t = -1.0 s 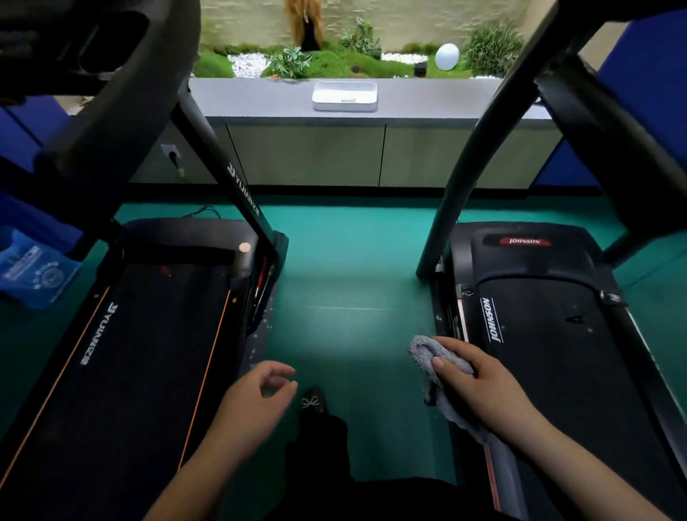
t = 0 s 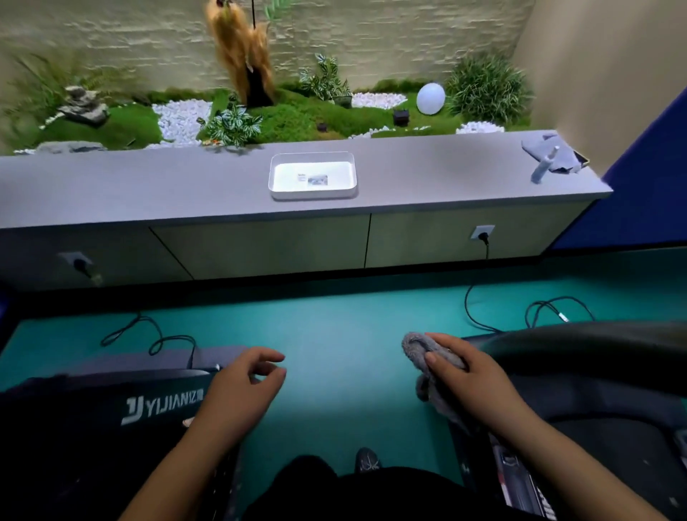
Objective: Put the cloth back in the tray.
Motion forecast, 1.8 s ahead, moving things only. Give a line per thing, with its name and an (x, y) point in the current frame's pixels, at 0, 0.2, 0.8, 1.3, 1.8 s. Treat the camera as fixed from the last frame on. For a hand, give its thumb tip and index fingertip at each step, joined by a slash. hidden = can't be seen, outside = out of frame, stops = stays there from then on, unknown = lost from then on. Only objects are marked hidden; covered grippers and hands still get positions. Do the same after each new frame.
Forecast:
gray cloth: (432, 372) (407, 299) (353, 160) (347, 110) (315, 145)
left hand: (282, 371)/(285, 362) (279, 304)/(282, 297) (263, 156)/(265, 150) (277, 125)/(279, 120) (277, 162)/(273, 161)
right hand: (426, 357)/(423, 337) (402, 288)/(400, 274) (350, 152)/(348, 146) (342, 103)/(342, 103) (314, 144)/(314, 145)

